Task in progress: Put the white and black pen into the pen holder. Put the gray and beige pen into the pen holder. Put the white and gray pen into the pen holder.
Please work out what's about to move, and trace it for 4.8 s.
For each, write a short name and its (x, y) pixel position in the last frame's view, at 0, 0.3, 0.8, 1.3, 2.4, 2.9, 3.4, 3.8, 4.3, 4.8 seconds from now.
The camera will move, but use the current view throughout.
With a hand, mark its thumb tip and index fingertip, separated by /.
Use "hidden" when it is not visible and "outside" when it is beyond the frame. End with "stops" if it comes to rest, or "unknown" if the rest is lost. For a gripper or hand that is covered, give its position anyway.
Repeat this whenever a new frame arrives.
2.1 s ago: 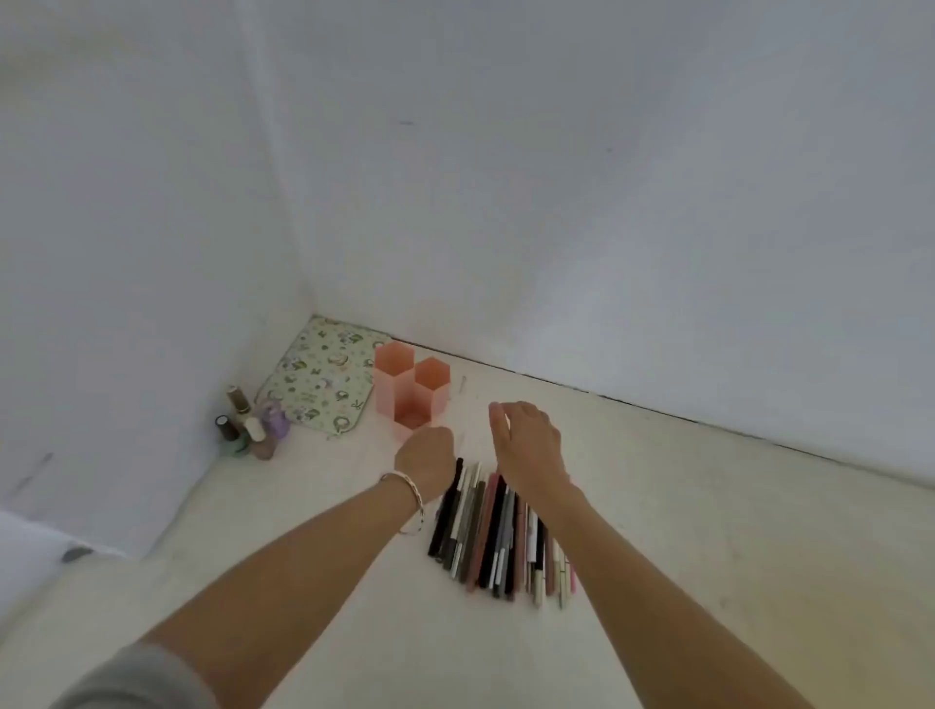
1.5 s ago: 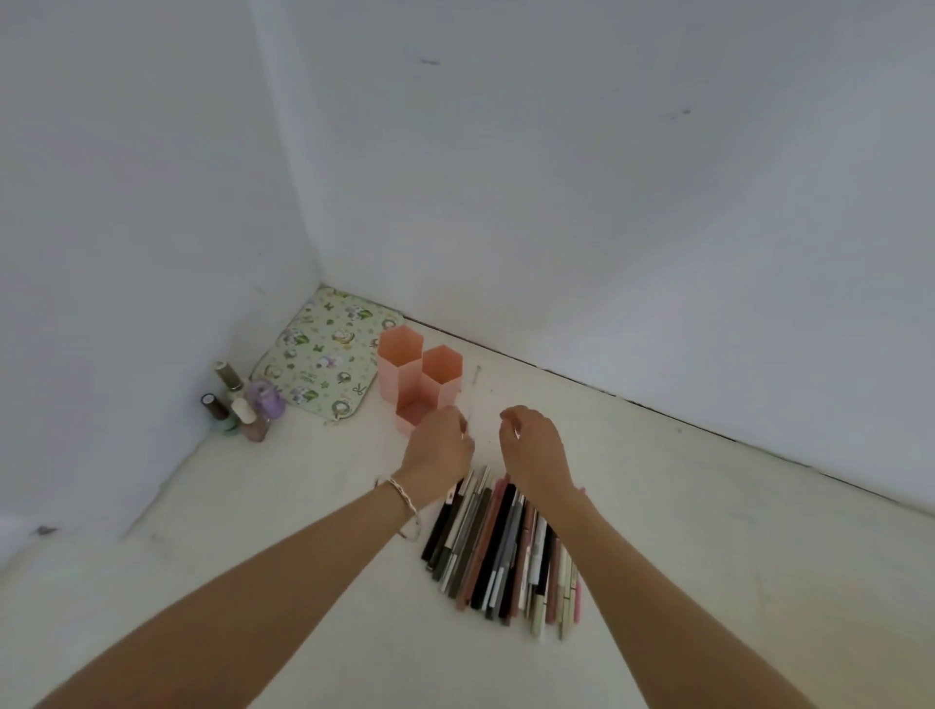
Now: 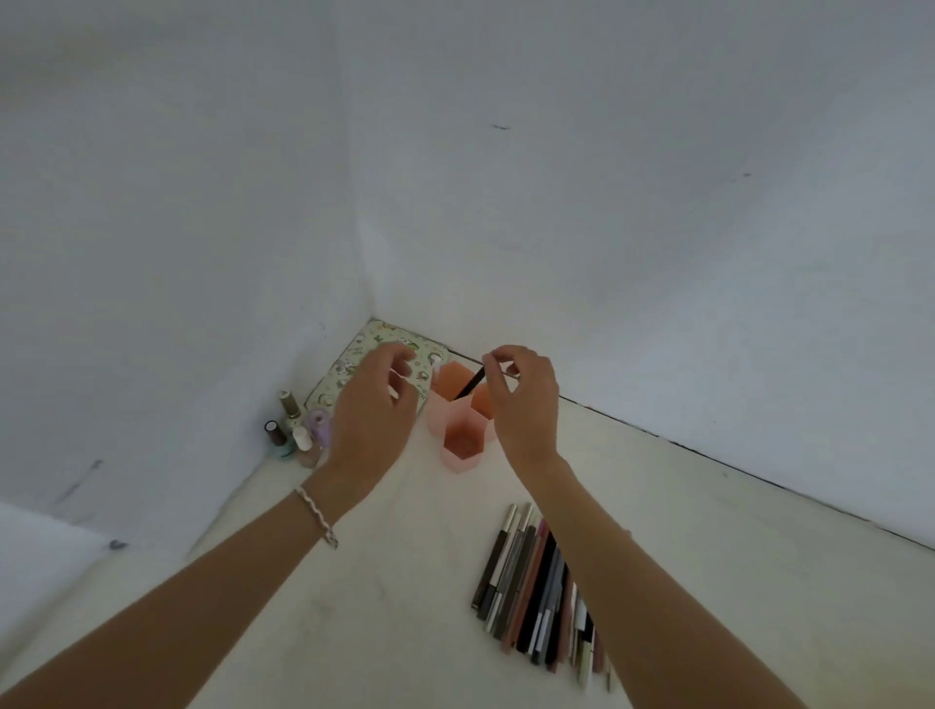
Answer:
white pen with black cap: (406, 382) (439, 377) hidden hidden hidden hidden hidden hidden hidden hidden
dark gray pen with silver cap: (494, 557) (494, 557) (492, 579) (499, 481) (426, 302) (468, 385) hidden hidden hidden hidden
beige pen with dark bands: hidden hidden hidden hidden (568, 423) (541, 350) (500, 368) hidden hidden hidden
white pen with gray cap: hidden hidden hidden (461, 547) (461, 547) (461, 547) (461, 547) (461, 547) (514, 422) (470, 341)
left hand: (401, 381)/(415, 363) (488, 505)/(491, 498) (508, 511)/(504, 506) (505, 441)/(498, 432) (409, 273)/(381, 235) (416, 333)/(416, 310) (396, 333)/(403, 313) (472, 508)/(459, 493) (507, 407)/(510, 378) (454, 332)/(445, 284)
right hand: (491, 361)/(488, 360) (568, 374)/(560, 374) (585, 454)/(574, 456) (533, 496)/(534, 503) (625, 388)/(620, 385) (611, 329)/(612, 323) (501, 359)/(498, 348) (602, 391)/(594, 366) (578, 448)/(588, 452) (567, 440)/(583, 438)

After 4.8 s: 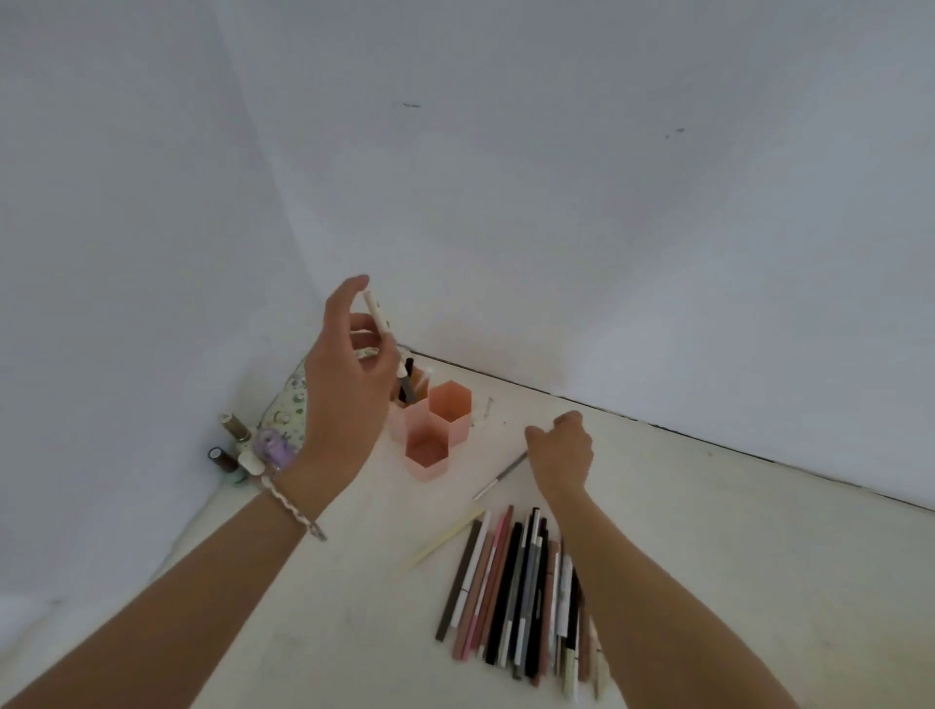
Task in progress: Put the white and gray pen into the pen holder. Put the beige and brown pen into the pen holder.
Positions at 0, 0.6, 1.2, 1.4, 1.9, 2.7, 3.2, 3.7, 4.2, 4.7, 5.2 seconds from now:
slim gray pen with silver ends: (507, 471) (449, 339) (424, 384) (424, 384) (424, 384) hidden hidden hidden hidden hidden hidden
cream pen: (444, 539) (444, 539) (444, 539) (452, 532) (441, 446) (375, 423) hidden hidden hidden hidden hidden
dark brown pen: (459, 579) (459, 579) (459, 579) (459, 579) (456, 585) (488, 490) (514, 371) hidden hidden hidden hidden
slim white pen: (472, 570) (472, 570) (472, 570) (472, 570) (472, 570) (472, 570) (472, 570) (472, 570) (476, 574) (456, 442) (410, 400)
slim gray pen with silver ends: hidden hidden hidden hidden hidden hidden hidden hidden (515, 584) (528, 588) (557, 490)
left hand: (390, 334)/(371, 282) (346, 356)/(339, 331) (431, 504)/(430, 498) (446, 530)/(439, 515) (440, 445)/(443, 434) (390, 409)/(341, 347) (397, 365)/(393, 332) (371, 403)/(380, 385) (491, 523)/(482, 516) (464, 436)/(458, 438) (405, 371)/(383, 329)
right hand: (539, 433)/(557, 429) (475, 323)/(491, 298) (516, 371)/(513, 348) (568, 405)/(561, 384) (467, 519)/(493, 536) (500, 444)/(504, 464) (544, 352)/(564, 336) (434, 384)/(433, 373) (594, 432)/(585, 401) (550, 512)/(560, 527) (593, 430)/(581, 443)

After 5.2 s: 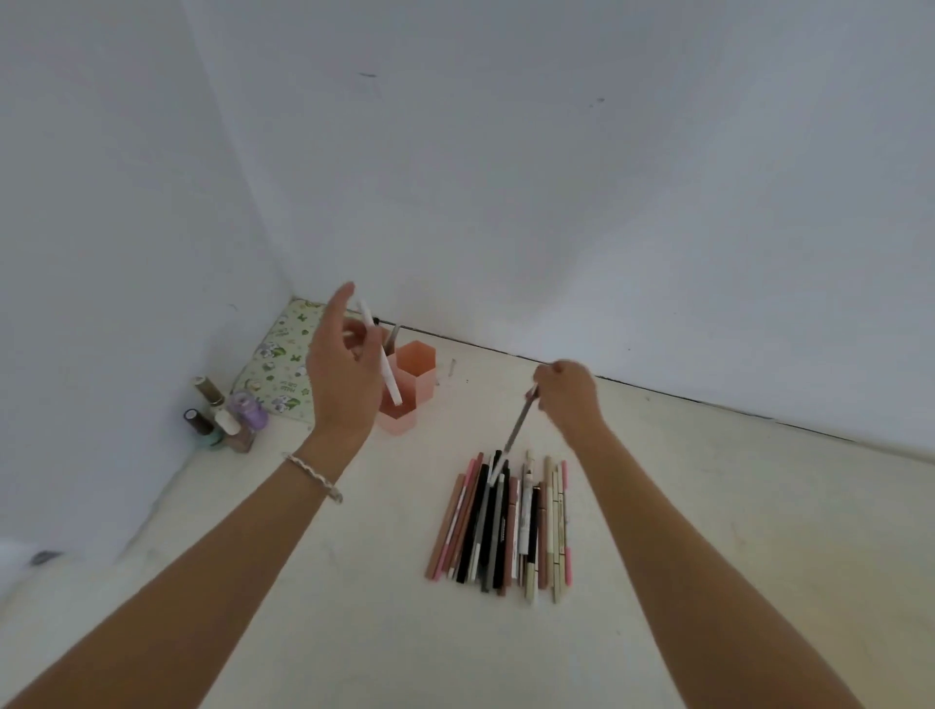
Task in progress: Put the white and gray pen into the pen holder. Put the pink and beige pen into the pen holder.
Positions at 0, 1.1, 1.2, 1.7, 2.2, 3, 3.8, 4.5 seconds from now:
slim gray pen with silver ends: (516, 431) (390, 335) (390, 335) hidden hidden hidden hidden hidden
rose-beige pen: (446, 526) (446, 526) (446, 526) (441, 536) (469, 451) hidden hidden hidden
pink and silver pen: (565, 523) (565, 523) (565, 523) (565, 523) (575, 523) (457, 297) (393, 339) (393, 339)
pink and silver pen: (459, 516) (459, 516) (459, 516) (459, 516) (459, 516) (459, 516) (455, 514) (479, 436)
left hand: (375, 325)/(352, 287) (349, 372)/(360, 362) (413, 422)/(422, 419) (462, 474)/(452, 493) (470, 419)/(469, 408) (362, 323)/(360, 306) (455, 468)/(449, 462) (483, 403)/(480, 400)
right hand: (545, 377)/(536, 390) (424, 318)/(417, 309) (461, 321)/(453, 310) (586, 409)/(566, 401) (575, 488)/(570, 491) (479, 283)/(501, 247) (549, 364)/(538, 336) (575, 500)/(569, 488)

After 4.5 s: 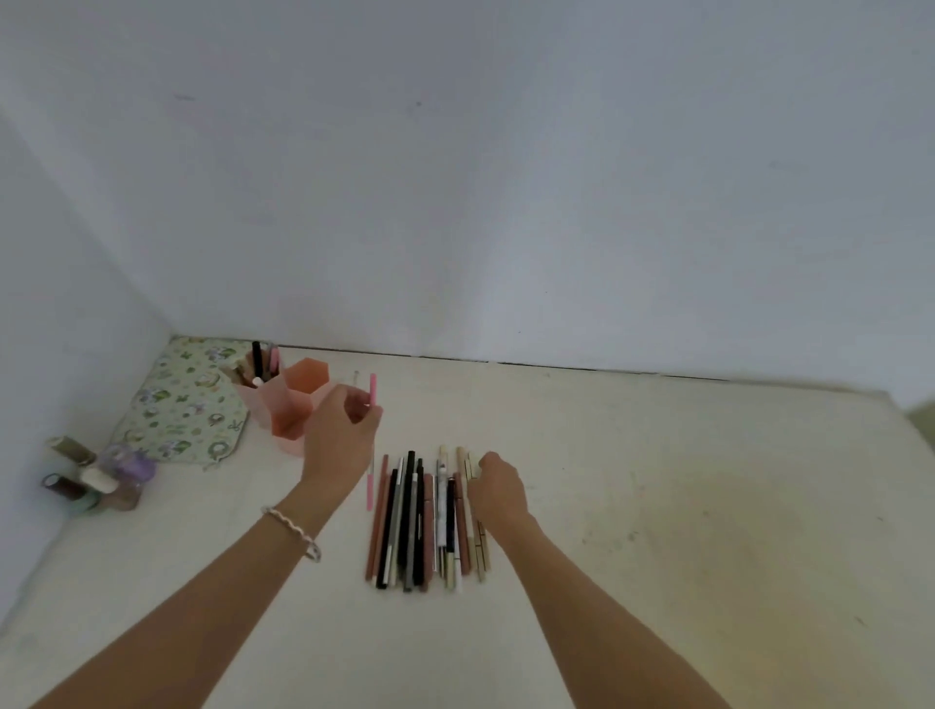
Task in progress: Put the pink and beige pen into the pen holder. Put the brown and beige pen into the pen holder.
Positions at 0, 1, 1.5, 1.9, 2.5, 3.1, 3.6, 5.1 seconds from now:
pink and silver pen: (371, 440) (210, 310) (223, 341) (231, 362) (231, 362) hidden hidden hidden
beige pen with dark bands: (476, 519) (342, 303) (259, 348) hidden hidden hidden hidden hidden
reddish-brown pen: (377, 519) (377, 519) (377, 519) (373, 519) (381, 440) (290, 390) hidden hidden
beige pen with dark bands: hidden (473, 525) (473, 525) (473, 525) (473, 525) (473, 433) (302, 307) hidden
slim brown pen with silver tip: hidden hidden hidden hidden hidden (350, 531) (350, 531) (372, 466)
tan beige pen: (466, 501) (466, 501) (466, 501) (466, 501) (466, 501) (466, 501) hidden (484, 473)
left hand: (374, 407)/(370, 405) (216, 318)/(207, 289) (151, 361)/(155, 333) (369, 480)/(371, 474) (384, 445)/(383, 437) (294, 373)/(249, 320) (237, 347)/(237, 321) (373, 447)/(369, 424)
right hand: (486, 483)/(482, 474) (366, 296)/(383, 255) (274, 352)/(264, 330) (422, 349)/(410, 313) (489, 477)/(483, 472) (481, 410)/(490, 378) (335, 304)/(352, 265) (490, 482)/(487, 452)

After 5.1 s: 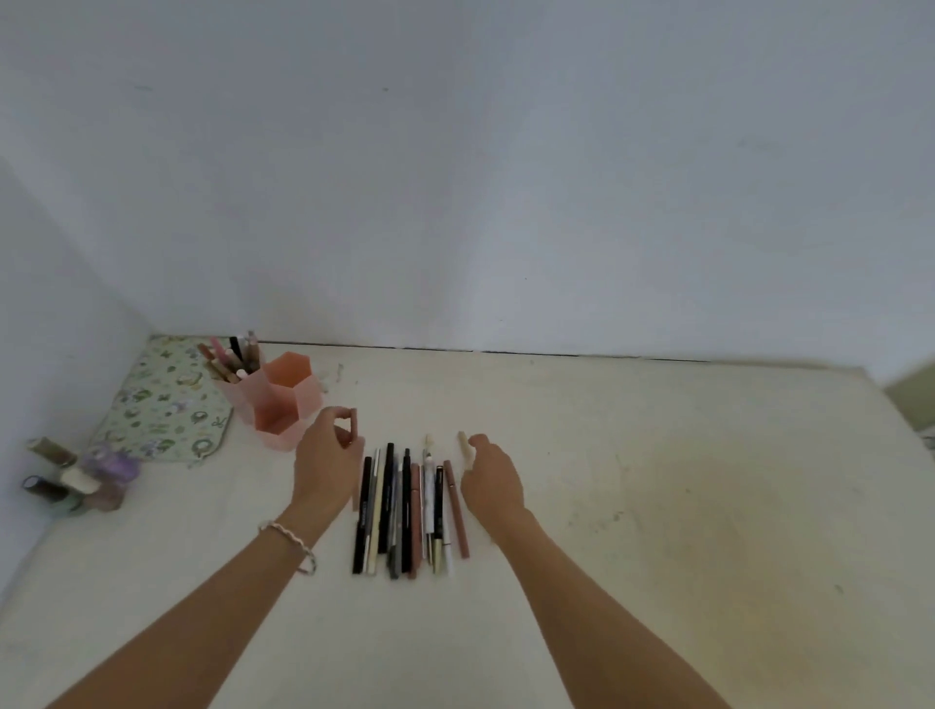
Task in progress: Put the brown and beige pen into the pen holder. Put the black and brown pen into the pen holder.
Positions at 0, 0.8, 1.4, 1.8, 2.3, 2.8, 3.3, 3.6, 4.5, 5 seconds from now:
slim brown pen with silver tip: (355, 456) (190, 335) (203, 350) (211, 359) (211, 359) hidden hidden hidden hidden hidden
tan beige pen: (469, 460) (310, 299) (228, 350) hidden hidden hidden hidden hidden hidden hidden
black pen: (362, 515) (362, 515) (362, 515) (362, 515) (349, 459) (255, 324) (288, 350) stops
rose-brown pen: (456, 509) (456, 509) (456, 509) (456, 509) (456, 509) (425, 386) (309, 315) (292, 340) (305, 356) (305, 356)
slim gray pen with silver ends: hidden hidden hidden hidden (372, 507) (372, 507) (372, 507) (372, 507) (366, 463) (314, 382)
black pen with beige cap: (438, 520) (438, 520) (438, 520) (438, 520) (438, 520) (438, 520) (438, 520) (438, 520) (438, 520) (448, 444)
left hand: (356, 438)/(352, 415) (181, 328)/(169, 293) (139, 378)/(133, 337) (351, 475)/(347, 469) (354, 435)/(344, 425) (251, 319)/(230, 287) (240, 319)/(236, 300) (247, 363)/(256, 354) (364, 449)/(361, 440) (313, 371)/(296, 330)
right hand: (475, 469)/(472, 440) (323, 305)/(340, 236) (243, 355)/(228, 327) (407, 352)/(393, 321) (467, 463)/(463, 440) (438, 381)/(441, 339) (324, 316)/(327, 281) (311, 342)/(297, 303) (450, 468)/(457, 467) (462, 394)/(460, 386)

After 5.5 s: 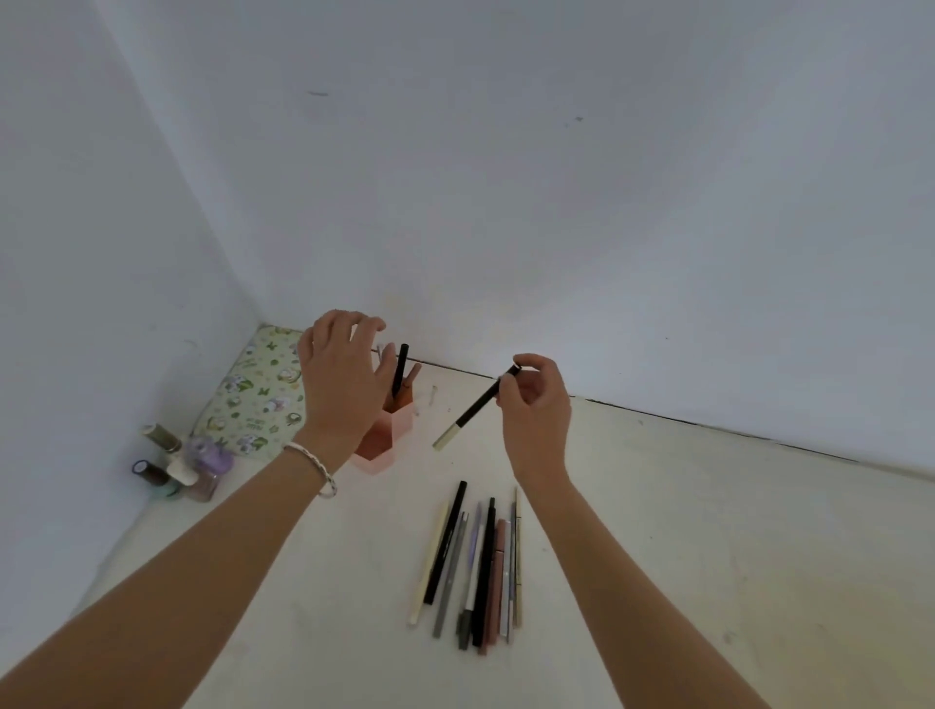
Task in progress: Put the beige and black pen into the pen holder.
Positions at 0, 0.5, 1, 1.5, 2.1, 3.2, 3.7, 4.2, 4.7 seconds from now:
slim gray pen with silver ends: (392, 391) (356, 357) hidden hidden hidden hidden hidden hidden hidden
black pen with beige cap: (476, 408) (425, 399) (382, 391) (382, 391) (382, 391) (382, 391) (382, 391) (382, 391) hidden
cream pen: (430, 561) (430, 561) (430, 562) (541, 473) (510, 439) (383, 372) (383, 372) hidden hidden
long white pen: (605, 692) (605, 692) (605, 692) (754, 558) (687, 490) (409, 382) (409, 382) (409, 382) hidden
long black pen: (446, 542) (446, 542) (446, 542) (446, 542) (446, 542) (446, 542) (454, 547) (556, 467) (379, 362)
white pen with patterned tip: (636, 568) (636, 568) (636, 568) (636, 568) (636, 568) (636, 568) (635, 552) (633, 537) (559, 431)
left hand: (380, 346)/(376, 330) (352, 391)/(361, 380) (435, 534)/(428, 519) (548, 474)/(546, 442) (510, 425)/(509, 369) (391, 451)/(400, 438) (472, 519)/(452, 509) (552, 441)/(544, 396) (374, 350)/(370, 297)
right hand: (511, 379)/(514, 362) (433, 382)/(428, 353) (574, 447)/(561, 416) (729, 546)/(734, 510) (667, 477)/(684, 421) (444, 385)/(438, 350) (618, 465)/(616, 422) (635, 558)/(641, 524) (575, 416)/(586, 379)

